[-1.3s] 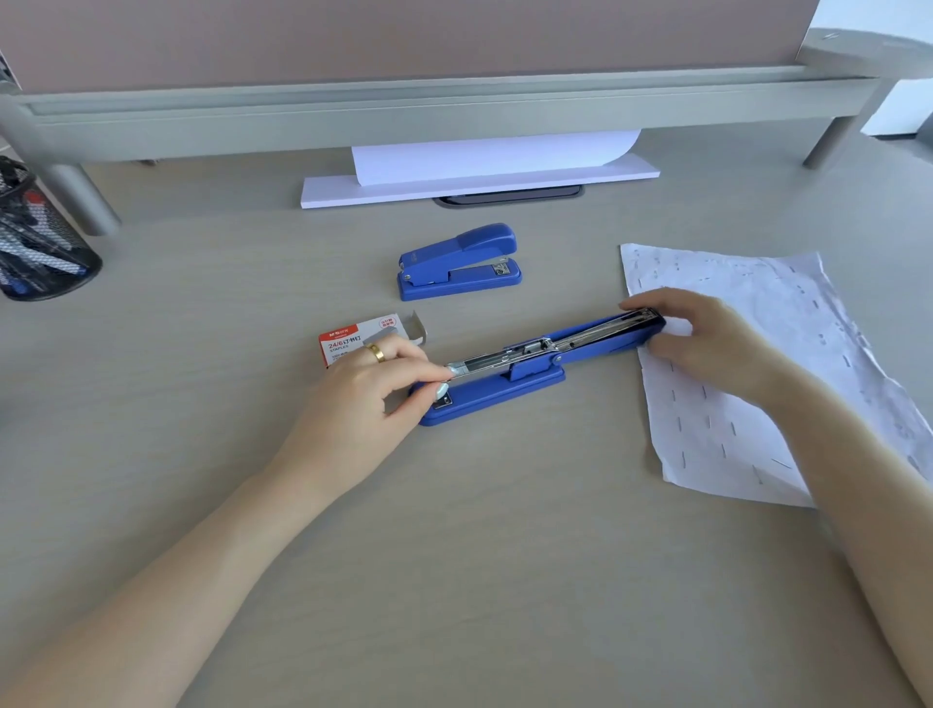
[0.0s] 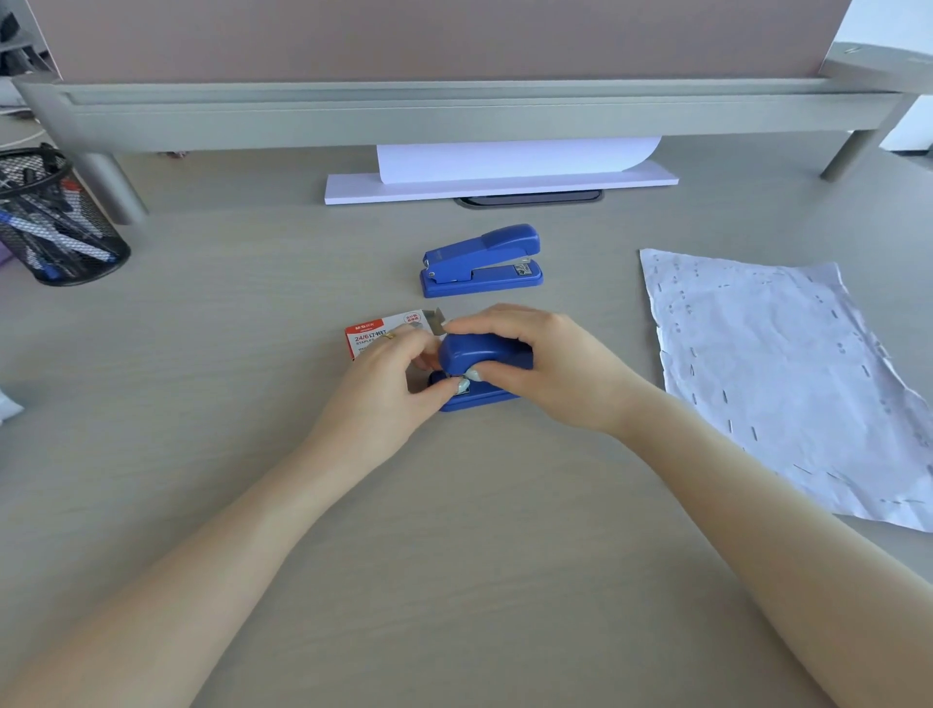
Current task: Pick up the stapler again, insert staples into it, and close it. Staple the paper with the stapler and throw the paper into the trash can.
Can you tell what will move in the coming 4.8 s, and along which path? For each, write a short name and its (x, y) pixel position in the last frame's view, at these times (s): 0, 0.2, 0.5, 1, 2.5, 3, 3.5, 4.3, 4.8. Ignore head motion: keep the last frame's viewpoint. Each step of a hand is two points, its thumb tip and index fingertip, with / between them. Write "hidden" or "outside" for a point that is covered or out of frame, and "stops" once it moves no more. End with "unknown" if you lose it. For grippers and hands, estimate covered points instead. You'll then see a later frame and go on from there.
blue stapler: (493, 368) (496, 370) (531, 377) (553, 384) (583, 334) (578, 327) (573, 349) (568, 357) (578, 350)
white paper sheet with staples: (787, 380) (787, 380) (787, 380) (787, 380) (840, 285) (790, 301) (782, 311) stops
left hand: (461, 376)/(453, 358) (466, 377)/(467, 339) (482, 393)/(520, 341) (499, 337)/(591, 356) (601, 329)/(568, 327) (615, 288)/(586, 288) (598, 267)/(604, 274) (608, 275)/(602, 268) (605, 278)/(608, 277)
right hand: (476, 364)/(443, 326) (489, 354)/(450, 318) (531, 362)/(509, 320) (779, 363)/(774, 314) (855, 327)/(873, 269) (795, 341)/(819, 290) (794, 346)/(810, 295) (611, 240)/(597, 220) (616, 242)/(587, 234)

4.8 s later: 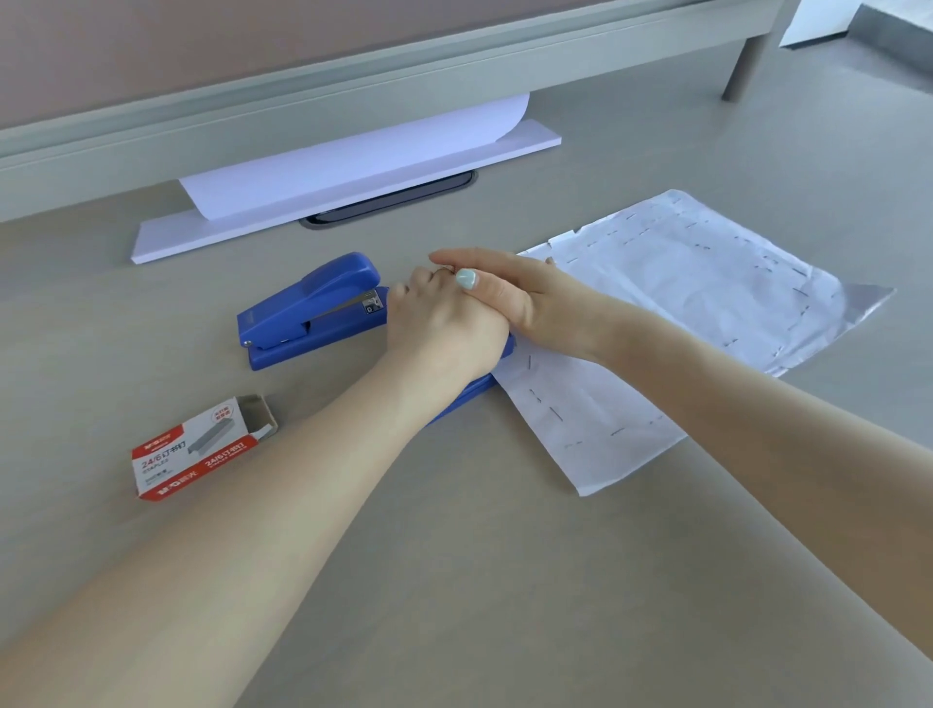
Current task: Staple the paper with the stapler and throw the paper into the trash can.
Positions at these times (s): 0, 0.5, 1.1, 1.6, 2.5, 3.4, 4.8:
blue stapler: (464, 384) (465, 384) (440, 362) (447, 357) (396, 355) (396, 355) hidden
white paper sheet with staples: (656, 314) (656, 314) (656, 314) (666, 323) (760, 471) outside outside
left hand: (466, 300)/(478, 291) (470, 293)/(472, 267) (455, 360)/(428, 340) (451, 367)/(433, 332) (675, 463)/(604, 310) outside outside
right hand: (448, 266)/(420, 256) (455, 267)/(478, 203) (515, 314)/(507, 274) (498, 391)/(526, 318) (836, 452)/(863, 482) unknown

